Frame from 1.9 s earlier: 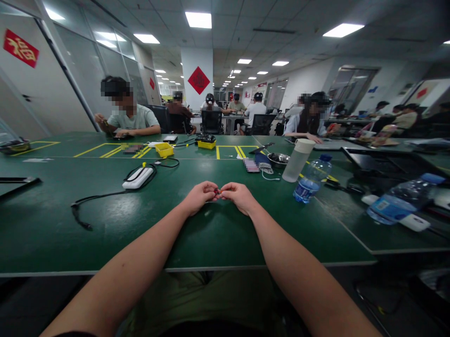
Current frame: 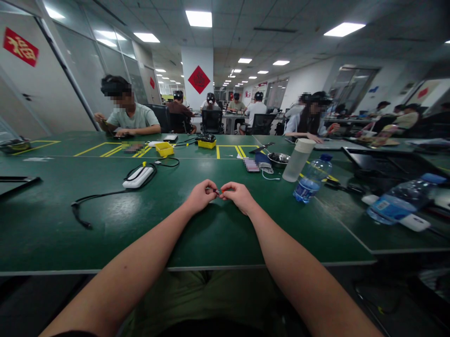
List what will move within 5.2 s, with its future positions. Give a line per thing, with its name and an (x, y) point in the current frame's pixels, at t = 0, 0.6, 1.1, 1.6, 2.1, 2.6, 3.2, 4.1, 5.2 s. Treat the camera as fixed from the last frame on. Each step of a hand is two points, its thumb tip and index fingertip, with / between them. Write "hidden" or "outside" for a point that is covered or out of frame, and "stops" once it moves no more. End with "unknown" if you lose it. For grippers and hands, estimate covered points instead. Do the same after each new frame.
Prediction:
left hand: (216, 196)/(218, 191) (218, 196)/(220, 190) (220, 197)/(219, 192) (219, 196)/(219, 193) (218, 197)/(219, 195) (217, 197)/(221, 194) (221, 194)/(223, 194) (216, 195)/(211, 196) (154, 191)/(151, 202)

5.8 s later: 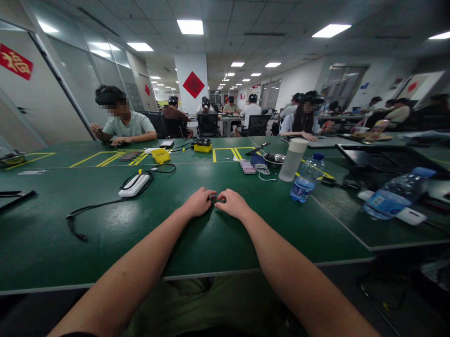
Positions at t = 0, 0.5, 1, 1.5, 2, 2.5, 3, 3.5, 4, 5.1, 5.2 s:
right hand: (216, 205)/(218, 201) (218, 202)/(218, 200) (220, 197)/(220, 193) (217, 198)/(218, 197) (219, 199)/(218, 196) (218, 198)/(219, 196) (217, 199)/(218, 196) (217, 199)/(219, 197) (218, 199)/(219, 196) stops

